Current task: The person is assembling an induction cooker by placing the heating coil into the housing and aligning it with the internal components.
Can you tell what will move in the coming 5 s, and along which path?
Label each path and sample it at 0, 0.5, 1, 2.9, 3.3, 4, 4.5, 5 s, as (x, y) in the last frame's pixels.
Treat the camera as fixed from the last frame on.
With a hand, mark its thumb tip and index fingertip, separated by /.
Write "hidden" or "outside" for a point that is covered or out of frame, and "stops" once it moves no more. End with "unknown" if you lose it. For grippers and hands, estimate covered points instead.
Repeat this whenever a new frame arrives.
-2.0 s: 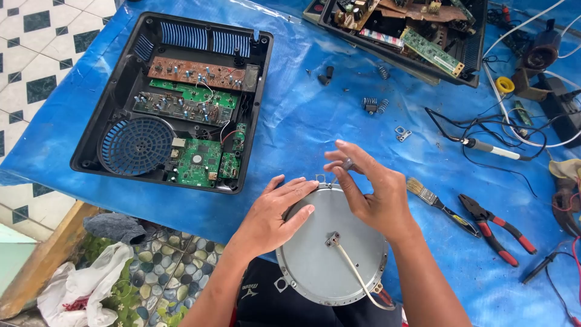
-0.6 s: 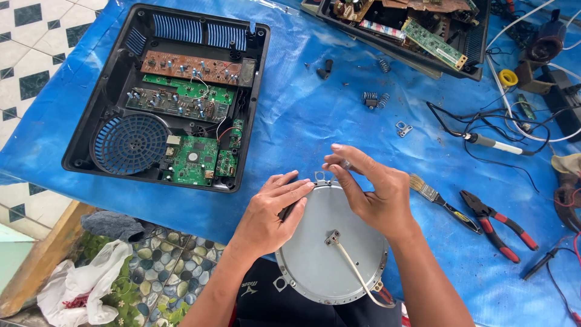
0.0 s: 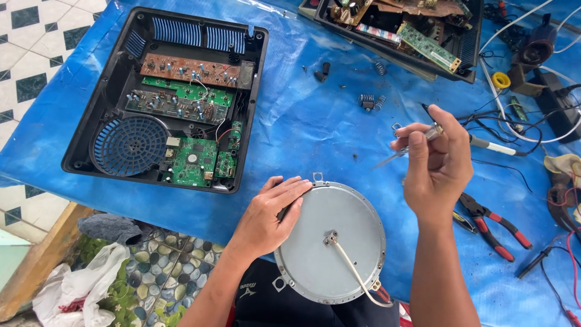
small screwdriver: (416, 144) (361, 155) (363, 155) (322, 164) (327, 170) (363, 154) (348, 173) (345, 173)
right hand: (420, 133)/(434, 104) (350, 156)/(353, 152) (356, 159)/(352, 156) (317, 181)/(319, 178) (316, 182)/(318, 183) (355, 155)/(343, 151) (341, 172)/(336, 168) (337, 170)/(333, 168)

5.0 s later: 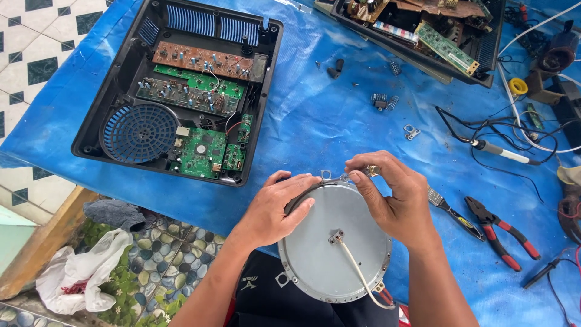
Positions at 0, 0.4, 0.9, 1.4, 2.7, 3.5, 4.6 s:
small screwdriver: (361, 173) (352, 174) (348, 174) (353, 176) (357, 190) (357, 189) (339, 169)
right hand: (353, 170)/(349, 167) (342, 172)/(343, 168) (338, 172)/(338, 168) (344, 173)/(344, 169) (349, 192)/(340, 175) (351, 204)/(343, 174) (332, 178)/(330, 146)

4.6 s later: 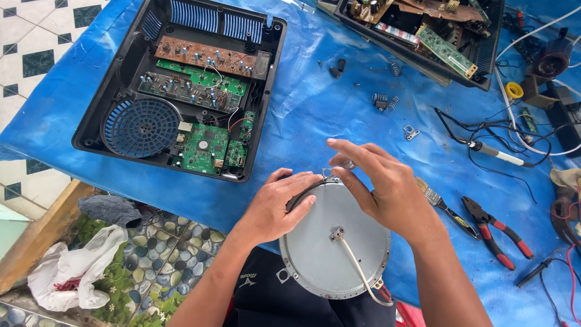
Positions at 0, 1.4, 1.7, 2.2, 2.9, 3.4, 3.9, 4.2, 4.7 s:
small screwdriver: (343, 166) (344, 169) (342, 170) (333, 168) (325, 173) hidden hidden hidden (356, 176)
right hand: (336, 175)/(334, 143) (342, 171)/(343, 155) (346, 177)/(352, 172) (327, 166)/(340, 163) (327, 178)/(335, 164) (326, 178)/(335, 172) (324, 180)/(336, 177) (314, 185)/(326, 181) (337, 184)/(341, 180)

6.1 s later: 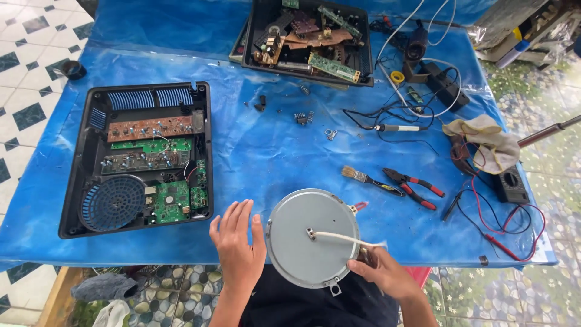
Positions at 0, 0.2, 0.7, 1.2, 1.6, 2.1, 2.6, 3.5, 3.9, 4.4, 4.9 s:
round gray heating coil plate: (312, 238) (304, 223) (296, 221) (301, 224) (300, 225) (302, 225) (300, 223) stops
small screwdriver: (367, 257) (359, 227) (357, 202) (332, 136) (339, 136) (310, 158) (301, 161) (295, 158) (301, 159) (296, 167) (297, 165)
small metal mounting bracket: (331, 134) (331, 134) (331, 134) (325, 137) (328, 138) hidden hidden (285, 172) (294, 176) stops
left hand: (259, 219)/(253, 204) (266, 217)/(254, 198) (264, 220)/(252, 205) (257, 228)/(255, 224) (274, 220)/(254, 198) (280, 205)/(266, 187) (286, 193)/(277, 178) (284, 193)/(277, 179) (284, 193)/(274, 171) (288, 190)/(285, 174) (289, 190)/(290, 175)
right hand: (351, 264)/(342, 252) (346, 233)/(340, 208) (343, 204)/(342, 201) (328, 143)/(327, 133) (325, 146)/(330, 145) (296, 171)/(300, 171) (290, 170)/(295, 174) (290, 168)/(286, 168) (296, 166)/(291, 171) (293, 172)/(287, 171) (291, 172)/(283, 170)

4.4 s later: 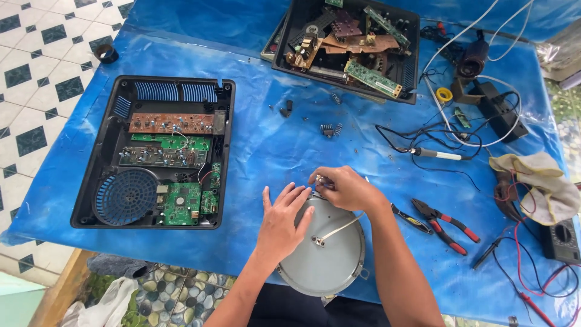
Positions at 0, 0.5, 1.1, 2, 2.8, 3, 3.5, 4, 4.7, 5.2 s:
small screwdriver: (325, 182) (326, 180) (341, 183) (371, 164) (368, 152) (368, 152) (343, 179) (342, 184) (336, 184) (336, 183)
left hand: (312, 207)/(311, 188) (314, 207)/(317, 191) (312, 206)/(317, 191) (313, 206)/(322, 191) (314, 208)/(322, 193) (314, 208)/(322, 193) (315, 206)/(322, 191) (314, 206)/(321, 191) stops
right hand: (320, 188)/(314, 185) (319, 187)/(310, 184) (330, 192)/(328, 192) (354, 168)/(350, 164) (361, 153)/(360, 147) (362, 150)/(359, 147) (333, 186)/(328, 186) (331, 194)/(331, 198) (324, 193)/(327, 198) (325, 193)/(325, 197)

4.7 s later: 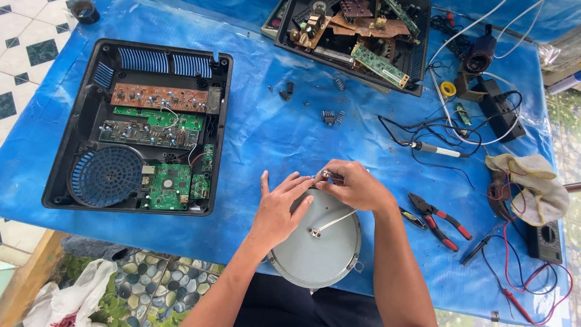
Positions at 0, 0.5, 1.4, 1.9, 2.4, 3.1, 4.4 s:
small screwdriver: (333, 176) (333, 175) (327, 177) (329, 170) (333, 172) (355, 184) (345, 188)
right hand: (321, 185)/(323, 190) (322, 185)/(321, 189) (317, 186)/(318, 191) (315, 186)/(320, 187) (315, 185)/(319, 184) (350, 177)/(344, 174) (340, 182)/(338, 177)

